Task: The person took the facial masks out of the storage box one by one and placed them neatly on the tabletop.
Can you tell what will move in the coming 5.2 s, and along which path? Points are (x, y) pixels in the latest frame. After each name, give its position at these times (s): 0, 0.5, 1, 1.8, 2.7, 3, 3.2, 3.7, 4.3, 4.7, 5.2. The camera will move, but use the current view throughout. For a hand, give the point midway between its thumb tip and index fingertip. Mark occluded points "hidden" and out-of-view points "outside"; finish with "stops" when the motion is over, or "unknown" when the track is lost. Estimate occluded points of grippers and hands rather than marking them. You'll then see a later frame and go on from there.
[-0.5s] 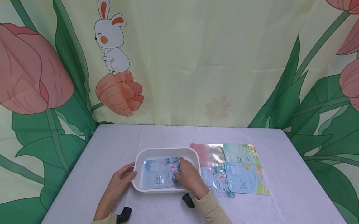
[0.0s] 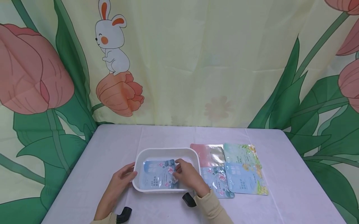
blue facial mask packet with pink flowers: (159, 174) (159, 175) (161, 174) (169, 173) (184, 170) (189, 168) (192, 168) (202, 166) (215, 164) (223, 167) (228, 174)
right hand: (175, 170) (174, 174) (176, 169) (183, 167) (199, 163) (205, 162) (208, 161) (219, 161) (232, 159) (243, 160) (246, 167)

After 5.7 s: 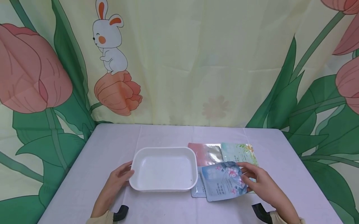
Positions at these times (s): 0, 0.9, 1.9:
blue facial mask packet with pink flowers: (224, 182) (217, 202) (214, 210)
right hand: (241, 173) (234, 193) (233, 200)

